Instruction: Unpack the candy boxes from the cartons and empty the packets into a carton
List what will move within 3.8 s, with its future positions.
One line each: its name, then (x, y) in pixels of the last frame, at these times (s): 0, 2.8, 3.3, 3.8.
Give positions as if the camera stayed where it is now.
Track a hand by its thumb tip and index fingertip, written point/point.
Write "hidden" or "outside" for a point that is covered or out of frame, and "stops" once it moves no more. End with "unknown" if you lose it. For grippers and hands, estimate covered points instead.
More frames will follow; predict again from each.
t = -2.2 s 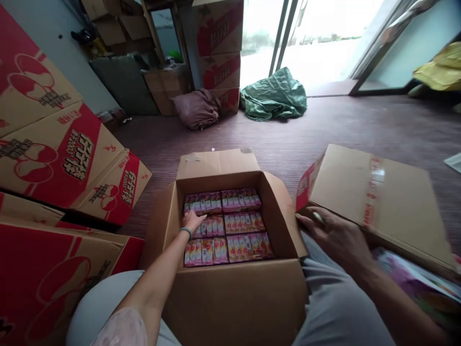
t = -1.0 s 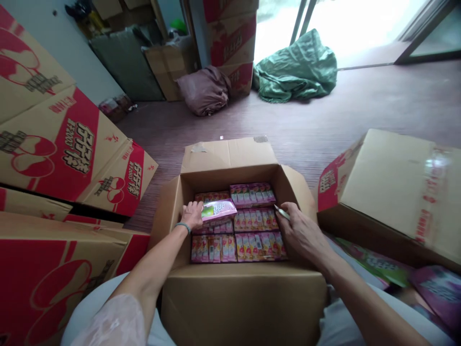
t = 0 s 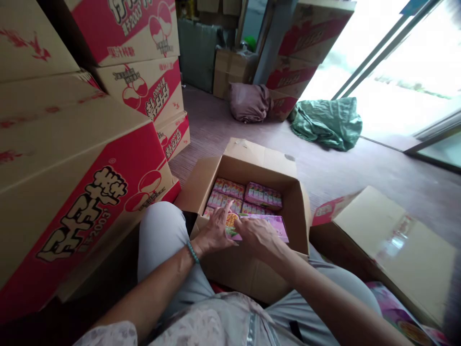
purple passion fruit candy box: (263, 196) hidden (269, 200) (271, 238)
small knife: hidden (313, 221) (330, 210) hidden
right hand: (242, 231)/(240, 232) (307, 219)/(306, 219) (328, 205)/(327, 205) (281, 237)/(279, 241)

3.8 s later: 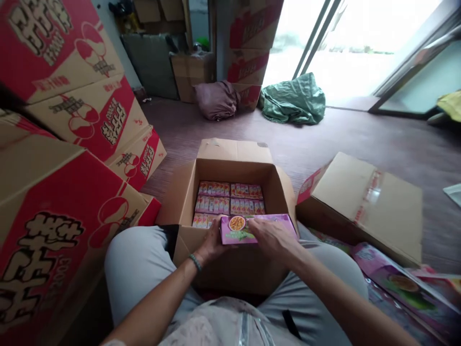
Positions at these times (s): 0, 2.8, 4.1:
small knife: hidden (288, 190) (277, 193)
right hand: (253, 229)/(253, 233) (281, 189)/(282, 190) (276, 194)/(277, 195)

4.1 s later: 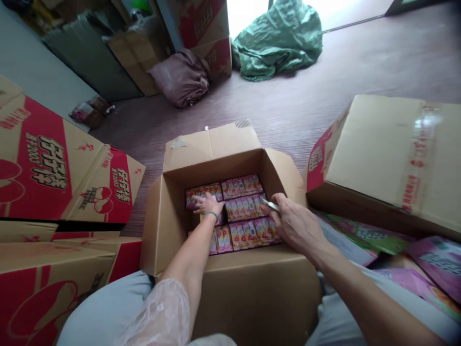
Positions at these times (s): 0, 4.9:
pink and yellow candy box: (246, 208) (256, 262)
left hand: (225, 201)/(209, 196) (217, 325)/(198, 288)
right hand: (269, 209)/(272, 207) (212, 319)/(218, 310)

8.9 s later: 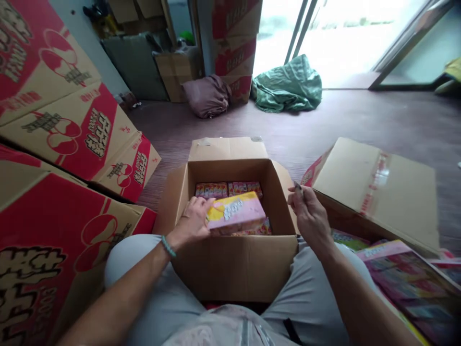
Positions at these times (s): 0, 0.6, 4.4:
pink and yellow candy box: (234, 212) (244, 241) (369, 242)
left hand: (213, 226)/(215, 202) (211, 252)/(203, 229) unknown

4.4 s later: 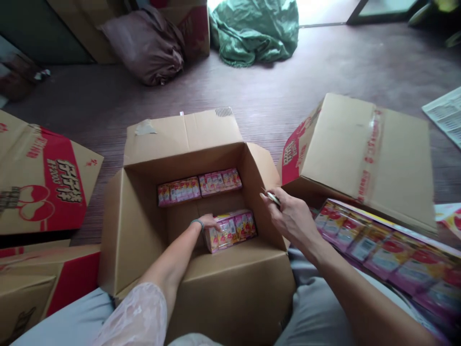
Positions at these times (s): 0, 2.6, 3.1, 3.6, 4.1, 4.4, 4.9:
pink and yellow candy box: (179, 191) (179, 191) (179, 191) (179, 191) (181, 191) (183, 199) (188, 214)
small knife: (272, 197) hidden hidden hidden (248, 205) (241, 206) (244, 206)

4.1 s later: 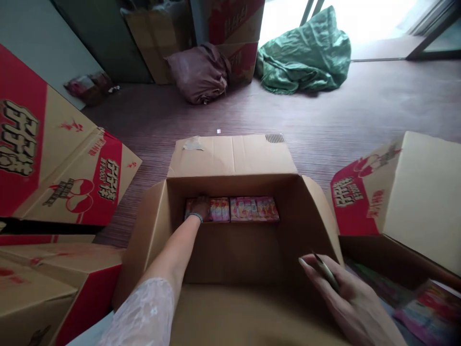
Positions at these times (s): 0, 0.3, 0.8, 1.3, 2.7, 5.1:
pink and yellow candy box: (208, 210) (209, 219) (213, 240) outside outside hidden
small knife: (326, 272) (312, 268) (317, 269) outside hidden hidden
left hand: (210, 215)/(210, 200) (213, 224)/(209, 207) (206, 259)/(199, 237) outside/(224, 328) outside (200, 312)/(191, 286)
right hand: (305, 267)/(304, 268) (293, 264)/(293, 264) (306, 267)/(302, 260) outside/(424, 318) outside unknown

